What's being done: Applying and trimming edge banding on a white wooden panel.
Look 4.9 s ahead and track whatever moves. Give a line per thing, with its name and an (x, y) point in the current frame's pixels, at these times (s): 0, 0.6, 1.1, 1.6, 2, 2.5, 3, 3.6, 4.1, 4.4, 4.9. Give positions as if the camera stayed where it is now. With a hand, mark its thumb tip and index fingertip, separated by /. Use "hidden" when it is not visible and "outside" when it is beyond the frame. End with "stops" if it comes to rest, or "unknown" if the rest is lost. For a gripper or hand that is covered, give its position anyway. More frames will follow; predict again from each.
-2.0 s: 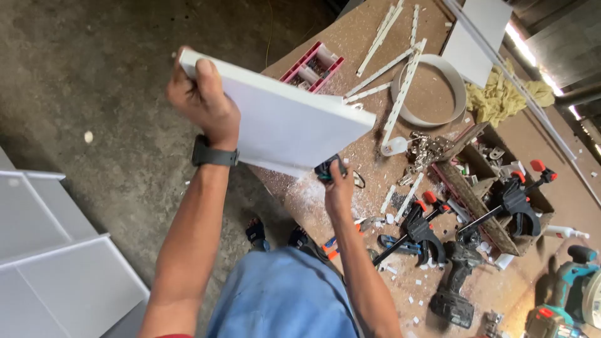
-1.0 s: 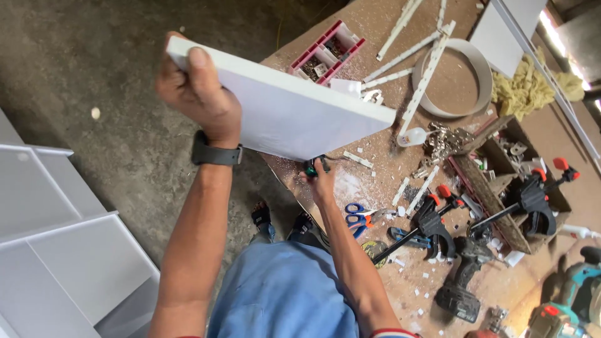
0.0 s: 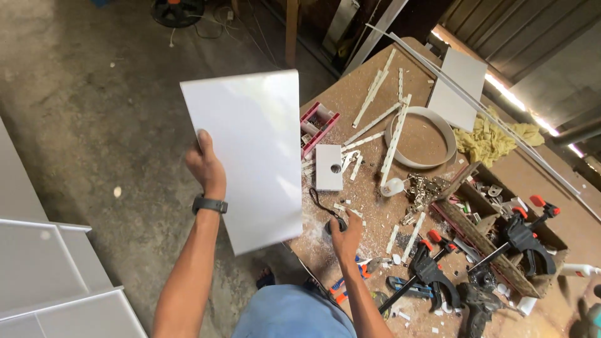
white wooden panel: (252, 158) (270, 210) (272, 208) (265, 220) (264, 222) (255, 192) (216, 244) (218, 231) (247, 215) (256, 208) (254, 212)
short white edge banding strip: (393, 239) (393, 239) (393, 239) (393, 239) (393, 239) (393, 239) (393, 239) (393, 256) (343, 231) (336, 202) (331, 195)
left hand: (201, 132)/(212, 143) (212, 165)/(225, 186) (214, 163)/(227, 169) (213, 173)/(224, 180) (210, 182)/(213, 185) (206, 168)/(211, 187) (209, 183)/(195, 204) (237, 177)/(227, 188) (270, 162)/(251, 178) (276, 153)/(253, 169) (274, 154)/(253, 171)
right hand: (335, 220)/(352, 210) (292, 191)/(309, 150) (295, 192)/(310, 148) (305, 244)/(309, 201) (305, 251)/(307, 213) (295, 251)/(311, 211) (372, 280)/(374, 273) (383, 270)/(390, 274) (327, 251)/(326, 246) (324, 220)/(319, 223) (317, 212)/(324, 204)

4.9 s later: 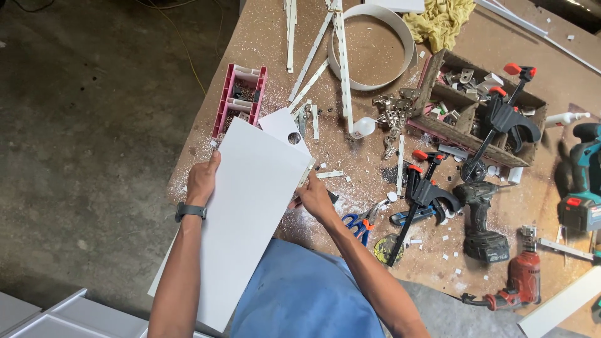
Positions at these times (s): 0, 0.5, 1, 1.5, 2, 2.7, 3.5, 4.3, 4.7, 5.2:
white wooden panel: (238, 221) (238, 220) (236, 218) (241, 211) (240, 184) (240, 153) (238, 152) (232, 146) stops
short white edge banding strip: (304, 177) (305, 176) (307, 175) (313, 172) (325, 173) (329, 174) (310, 162) (325, 178) (313, 159) (301, 166)
orange and blue pliers: (365, 226) (365, 226) (365, 226) (365, 226) (365, 226) (365, 226) (365, 226) (365, 226) (372, 216) (387, 206)
left hand: (217, 151)/(208, 180) (216, 153)/(206, 183) (215, 151)/(206, 182) (223, 144)/(213, 173) (227, 122)/(226, 136) (198, 95)/(210, 124) (201, 115)/(201, 123) (318, 182)/(319, 188) (300, 159)/(303, 164) (289, 167)/(291, 174)
right hand: (297, 187)/(299, 172) (298, 186)/(297, 168) (299, 185)/(301, 165) (305, 184)/(305, 168) (323, 180)/(318, 176) (325, 190)/(322, 185) (307, 178)/(300, 180) (314, 200)/(305, 205) (343, 232)/(380, 215) (359, 219)/(392, 204)

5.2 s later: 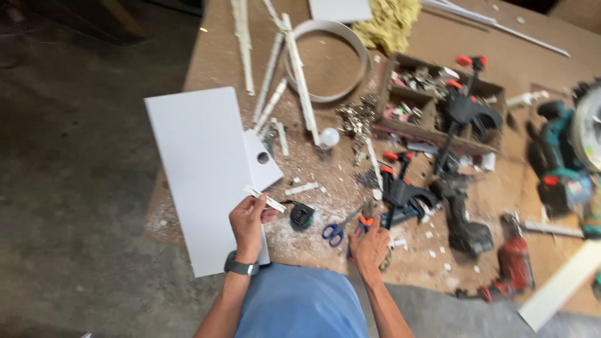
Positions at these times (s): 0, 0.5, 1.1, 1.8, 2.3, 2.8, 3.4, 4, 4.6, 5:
short white edge banding strip: (266, 199) (251, 211) (261, 225) (291, 217) (290, 215) (298, 214) (303, 212) stops
blue-handled scissors: (339, 228) (333, 227) (338, 232) (340, 234) (343, 229) (347, 226) (348, 227) (355, 222) (345, 225) (344, 225)
orange and blue pliers: (365, 223) (376, 285) stops
left hand: (263, 198)/(266, 203) (243, 210)/(252, 215) (253, 227)/(263, 223) (281, 218)/(290, 213) (285, 220)/(294, 216) (293, 219)/(304, 218) (293, 214)/(304, 222) (289, 207)/(298, 211) (292, 209)/(301, 214) (294, 209)/(305, 217)
right hand: (346, 237)/(376, 217) (330, 236)/(341, 228) (350, 230)/(345, 232) (346, 254)/(338, 212) (347, 246)/(347, 209) (356, 249)/(346, 208) (355, 246)/(345, 213) (356, 246)/(351, 205) (353, 243)/(346, 206) (352, 244)/(343, 210)

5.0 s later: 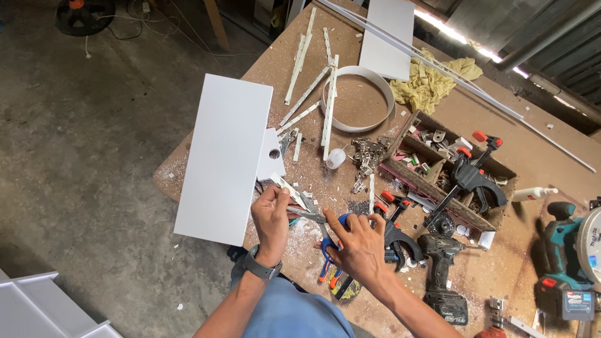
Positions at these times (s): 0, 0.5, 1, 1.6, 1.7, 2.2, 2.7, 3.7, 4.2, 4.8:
short white edge banding strip: (291, 192) (294, 191) (294, 191) (300, 191) (300, 191) (297, 191) (298, 196) (299, 203) (301, 198) (298, 195)
blue-handled scissors: (323, 222) (324, 222) (326, 226) (342, 216) (335, 212) (329, 213) (325, 213) (322, 220) (322, 217) (319, 209)
left hand: (285, 190)/(291, 201) (289, 184)/(288, 185) (286, 179)/(298, 187) (290, 183)/(303, 179) (290, 183)/(304, 182) (309, 206)/(314, 197) (314, 211)/(317, 208) (311, 216)/(315, 214) (308, 212)/(313, 210) (314, 214)/(311, 196)
right hand: (324, 246)/(326, 207) (322, 245)/(328, 210) (320, 249)/(332, 217) (328, 244)/(342, 202) (326, 240)/(341, 200) (318, 240)/(337, 200) (314, 240)/(332, 200) (320, 249)/(329, 205) (324, 235)/(328, 203) (313, 237)/(328, 193)

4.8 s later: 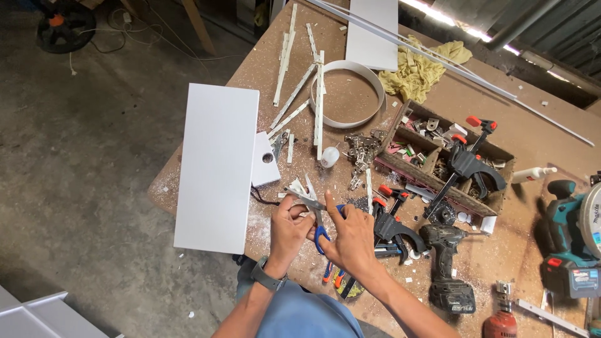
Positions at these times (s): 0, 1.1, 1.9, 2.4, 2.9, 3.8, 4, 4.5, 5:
blue-handled scissors: (318, 208) (319, 210) (319, 210) (337, 207) (331, 211) (329, 226) (327, 227) (326, 216) (321, 213)
left hand: (313, 213)/(309, 196) (316, 220)/(316, 209) (310, 217)/(315, 206) (287, 203)/(291, 201) (286, 190)/(296, 198) (287, 189)/(301, 204) (283, 186)/(306, 200) (286, 183)/(306, 180) (297, 193)/(305, 189)
right hand: (314, 237)/(326, 192) (324, 234)/(330, 191) (320, 232)/(326, 199) (349, 233)/(337, 195) (338, 235)/(332, 198) (332, 247)/(333, 216) (332, 248)/(332, 219) (321, 244)/(332, 204) (320, 238)/(330, 199)

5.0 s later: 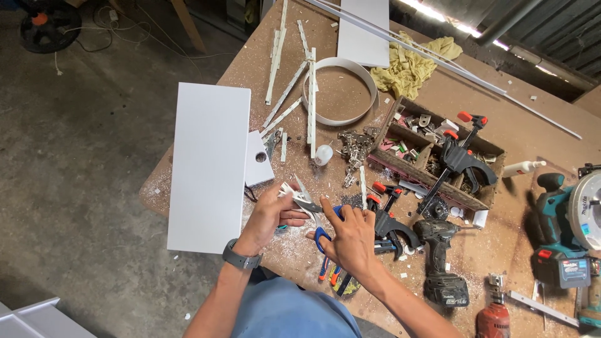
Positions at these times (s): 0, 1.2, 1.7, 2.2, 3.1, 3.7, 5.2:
short white edge banding strip: (292, 193) (290, 196) (289, 199) (271, 202) (275, 177) (271, 168) (261, 179)
blue-handled scissors: (315, 210) (310, 211) (329, 222) (320, 211) (273, 190) (269, 183) (320, 226)
left hand: (290, 191)/(298, 187) (299, 206)/(308, 198) (291, 205)/(302, 197) (269, 205)/(280, 199) (272, 200)/(275, 180) (268, 191)/(269, 183) (257, 180)/(257, 156)
right hand: (314, 236)/(324, 196) (318, 230)/(318, 201) (316, 235)/(334, 212) (308, 224)/(334, 217) (267, 212)/(282, 180) (268, 211)/(277, 177) (315, 234)/(338, 217)

